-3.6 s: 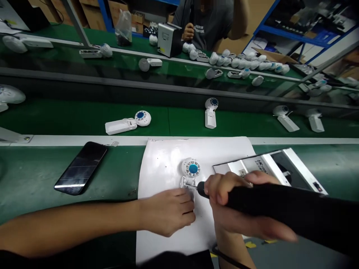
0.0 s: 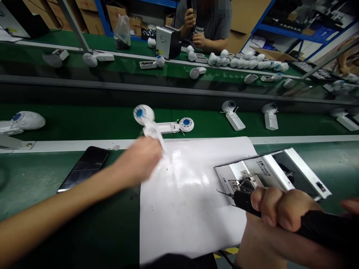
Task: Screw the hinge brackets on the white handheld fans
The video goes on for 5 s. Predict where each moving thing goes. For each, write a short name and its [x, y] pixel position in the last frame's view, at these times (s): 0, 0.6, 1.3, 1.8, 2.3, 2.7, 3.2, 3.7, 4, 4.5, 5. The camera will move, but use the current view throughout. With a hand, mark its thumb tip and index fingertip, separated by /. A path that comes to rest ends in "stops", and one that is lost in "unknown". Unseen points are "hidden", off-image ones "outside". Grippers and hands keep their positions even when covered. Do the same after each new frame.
black electric screwdriver: hidden [255, 183] [240, 172] [309, 205] [271, 190] [256, 175] [305, 216] outside outside outside [334, 246]
white handheld fan: [149, 127] [190, 180] [189, 180] [191, 180] [191, 180] [190, 179] [168, 147] [118, 127] stops
white handheld fan: [232, 115] [232, 115] [232, 115] [232, 115] [232, 115] [232, 115] [232, 115] [170, 111] [162, 109] [188, 113] [178, 159]
white handheld fan: [270, 116] [270, 116] [270, 116] [270, 116] [270, 116] [270, 116] [270, 116] [270, 116] [270, 116] [204, 115] [197, 165]
left hand: [160, 157]/[158, 159] [193, 221]/[190, 220] [190, 221]/[189, 221] [192, 222]/[188, 221] [194, 223]/[189, 220] [194, 223]/[189, 219] [164, 177]/[161, 173] [160, 130]/[166, 120] [163, 127]/[168, 120] [190, 131]/[197, 128] [189, 188]/[187, 189]

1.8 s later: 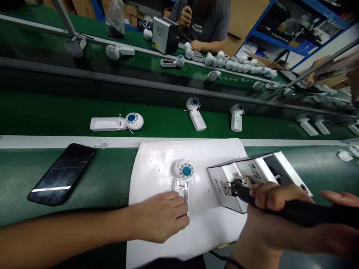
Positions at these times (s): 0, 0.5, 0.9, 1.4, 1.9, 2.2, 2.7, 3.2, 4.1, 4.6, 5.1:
black electric screwdriver: [297, 209] [264, 196] [250, 179] [295, 222] [352, 242] outside outside [322, 252] [323, 234] [324, 224] [243, 191]
white handheld fan: [182, 182] [183, 181] [182, 180] [159, 146] [104, 122] stops
white handheld fan: [195, 114] [195, 114] [195, 114] [195, 114] [158, 109] [148, 106] [180, 111] [170, 159] [172, 180] stops
white handheld fan: [237, 117] [237, 117] [237, 117] [237, 117] [237, 117] [237, 117] [199, 114] [191, 167] [188, 191] stops
left hand: [182, 223]/[178, 222] [184, 225]/[179, 222] [184, 224]/[179, 221] [155, 177]/[152, 173] [152, 127]/[160, 118] [156, 125]/[161, 117] [184, 130]/[190, 127] [180, 189]/[178, 189] [182, 224]/[175, 223] [180, 222]/[174, 225] [185, 224]/[176, 221]
right hand: outside/[325, 193] [272, 206]/[242, 174] [228, 183]/[220, 169] [335, 262]/[290, 190] unknown

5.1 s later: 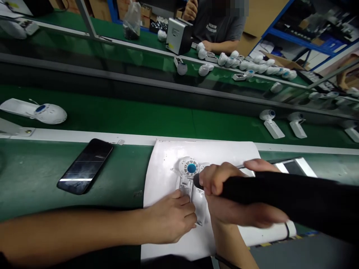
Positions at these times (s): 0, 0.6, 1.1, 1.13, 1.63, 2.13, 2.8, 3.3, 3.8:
black electric screwdriver: [278, 196] [251, 179] [230, 177] [229, 173] [353, 226] [339, 225] [265, 200] [264, 185] [335, 223]
right hand: [314, 242]/[255, 172] [253, 197]/[226, 161] [190, 186]/[192, 161] [190, 186]/[192, 161] outside/[350, 203] outside [287, 225]/[250, 173] [232, 186]/[223, 168] outside/[358, 202]

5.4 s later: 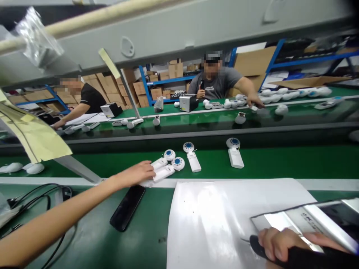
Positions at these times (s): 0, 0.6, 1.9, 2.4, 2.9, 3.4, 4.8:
black electric screwdriver: hidden hidden [241, 219] [287, 252] outside [273, 229] hidden
white handheld fan: [161, 161] [131, 160] [131, 160] [131, 160] [131, 160] [131, 160] hidden
white handheld fan: [168, 170] [129, 167] [129, 167] [129, 167] [129, 167] [129, 167] hidden
white handheld fan: [191, 156] [180, 156] [210, 225] [213, 227] [211, 225] [208, 222] [166, 169]
left hand: [153, 177]/[154, 181] [187, 171]/[183, 169] outside outside outside outside [164, 225]/[168, 212]

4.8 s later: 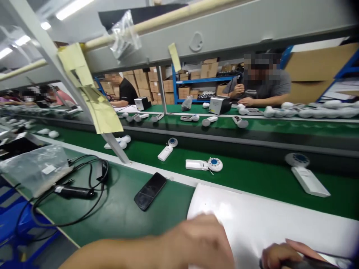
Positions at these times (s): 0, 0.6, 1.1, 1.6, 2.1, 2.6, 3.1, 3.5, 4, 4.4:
black electric screwdriver: hidden hidden hidden outside [307, 246] outside outside outside outside outside
white handheld fan: [168, 149] [169, 143] [247, 250] [251, 258] [250, 258] [252, 259] [251, 258] [253, 260] [250, 259] [253, 254]
left hand: [184, 220]/[188, 209] [171, 149]/[169, 151] outside outside outside outside outside outside outside outside

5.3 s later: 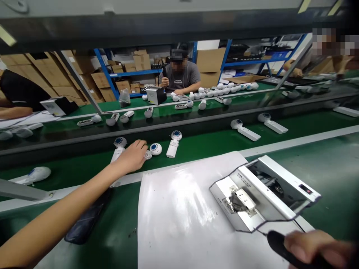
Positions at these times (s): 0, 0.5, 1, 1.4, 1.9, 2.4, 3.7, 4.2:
black electric screwdriver: [259, 202] [289, 213] [214, 199] [199, 189] [262, 206] hidden [259, 224] [271, 204]
white handheld fan: [148, 153] [66, 167] stops
white handheld fan: [174, 143] [169, 155] [178, 205] [176, 205] [181, 205] [179, 206] [171, 189] [137, 158]
left hand: [145, 157]/[150, 151] [178, 175]/[178, 177] [200, 268]/[194, 263] [198, 268]/[193, 264] outside/[190, 267] outside/[190, 267] [180, 224]/[175, 222] [162, 163]/[165, 156]

